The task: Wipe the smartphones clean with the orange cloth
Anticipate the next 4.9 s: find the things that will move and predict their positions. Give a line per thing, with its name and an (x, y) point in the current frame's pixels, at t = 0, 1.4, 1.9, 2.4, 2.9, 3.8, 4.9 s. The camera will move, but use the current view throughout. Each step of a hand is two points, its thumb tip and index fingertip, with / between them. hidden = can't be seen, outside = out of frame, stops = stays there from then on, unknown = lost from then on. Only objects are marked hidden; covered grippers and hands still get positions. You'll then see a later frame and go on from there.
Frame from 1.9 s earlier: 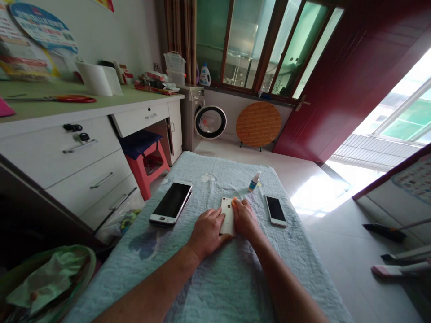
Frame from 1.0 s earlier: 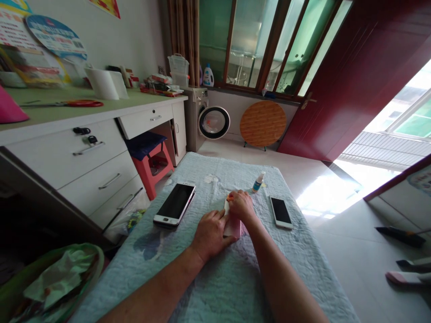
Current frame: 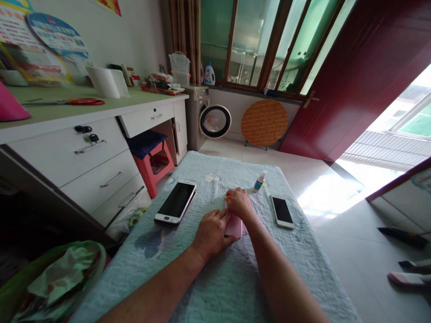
orange cloth: (228, 196) (231, 199) (229, 197) (226, 196) (224, 201) (224, 209) (225, 206)
right hand: (230, 197)/(227, 196) (231, 202)/(229, 206) (229, 201)/(228, 204) (227, 201)/(226, 202) (224, 204)/(222, 204) (223, 210)/(220, 210) (226, 215)/(223, 211)

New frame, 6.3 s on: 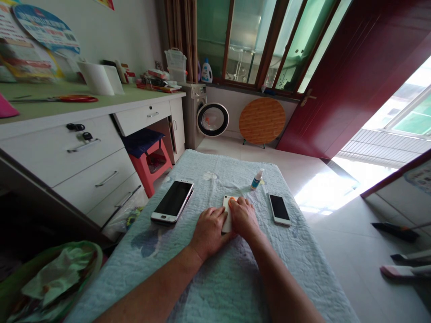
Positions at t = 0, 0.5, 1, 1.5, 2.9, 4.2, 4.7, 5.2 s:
orange cloth: (232, 201) (236, 197) (237, 198) (238, 200) (239, 206) (241, 207) (239, 216) (238, 214)
right hand: (232, 208)/(231, 208) (237, 198)/(235, 201) (239, 200)/(236, 202) (239, 200)/(237, 203) (241, 205)/(239, 210) (241, 209)/(239, 211) (243, 216)/(240, 222) (242, 214)/(240, 220)

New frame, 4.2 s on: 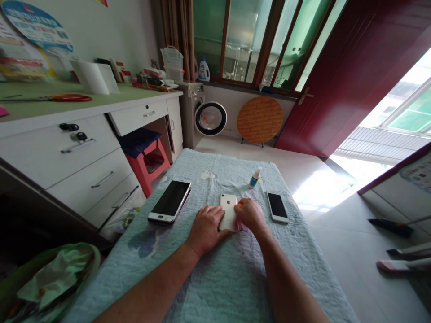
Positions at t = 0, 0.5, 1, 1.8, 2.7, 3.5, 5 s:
orange cloth: (239, 205) (237, 215) (236, 212) (236, 202) (236, 202) (237, 217) (242, 224)
right hand: (239, 207)/(238, 210) (241, 214)/(239, 220) (240, 212)/(239, 219) (237, 203)/(234, 209) (236, 202)/(233, 204) (240, 215)/(239, 221) (242, 221)/(240, 227)

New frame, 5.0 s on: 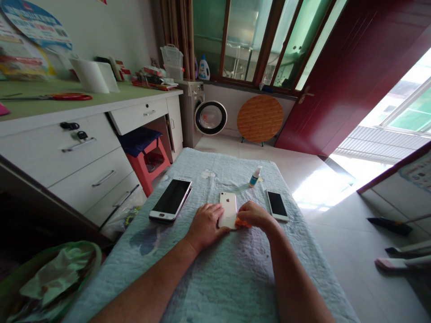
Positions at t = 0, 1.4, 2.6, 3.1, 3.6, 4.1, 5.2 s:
orange cloth: (242, 223) (242, 227) (237, 231) (235, 231) (233, 232) (226, 229) (229, 230)
left hand: (233, 231)/(227, 212) (234, 230)/(226, 213) (222, 219)/(226, 211) stops
right hand: (242, 219)/(241, 225) (242, 224)/(241, 229) (238, 236)/(237, 228) (238, 230)/(236, 228) (236, 232)/(233, 231) (228, 227)/(228, 230) (231, 228)/(231, 229)

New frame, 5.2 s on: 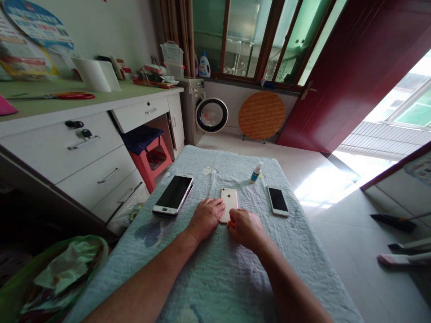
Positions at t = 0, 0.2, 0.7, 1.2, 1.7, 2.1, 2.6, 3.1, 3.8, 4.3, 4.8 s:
orange cloth: (230, 224) (225, 224) (233, 224) (227, 224) (229, 223) (245, 211) (239, 195) (239, 195) (239, 194) (239, 199) (239, 203)
right hand: (232, 223)/(232, 223) (227, 221)/(227, 221) (236, 222)/(236, 223) (229, 221)/(229, 222) (232, 222)/(232, 223) (246, 211)/(247, 209) (240, 197)/(238, 198) (240, 196)/(237, 198) (242, 198)/(236, 194) (241, 201)/(236, 201) (242, 204)/(237, 205)

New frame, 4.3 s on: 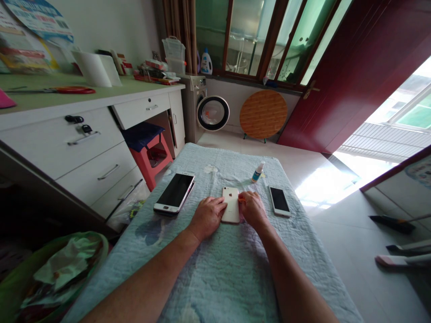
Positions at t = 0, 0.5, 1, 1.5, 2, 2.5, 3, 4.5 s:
orange cloth: (240, 198) (240, 202) (240, 205) (240, 206) (240, 208) (239, 209) (239, 211) (238, 214)
left hand: (226, 209)/(229, 207) (227, 215)/(229, 207) (231, 226)/(228, 208) stops
right hand: (242, 200)/(238, 200) (243, 204)/(238, 205) (244, 207)/(238, 207) (244, 210)/(239, 212) (243, 211)/(239, 214) (243, 212)/(239, 215) (243, 215)/(238, 217) (243, 217)/(236, 220)

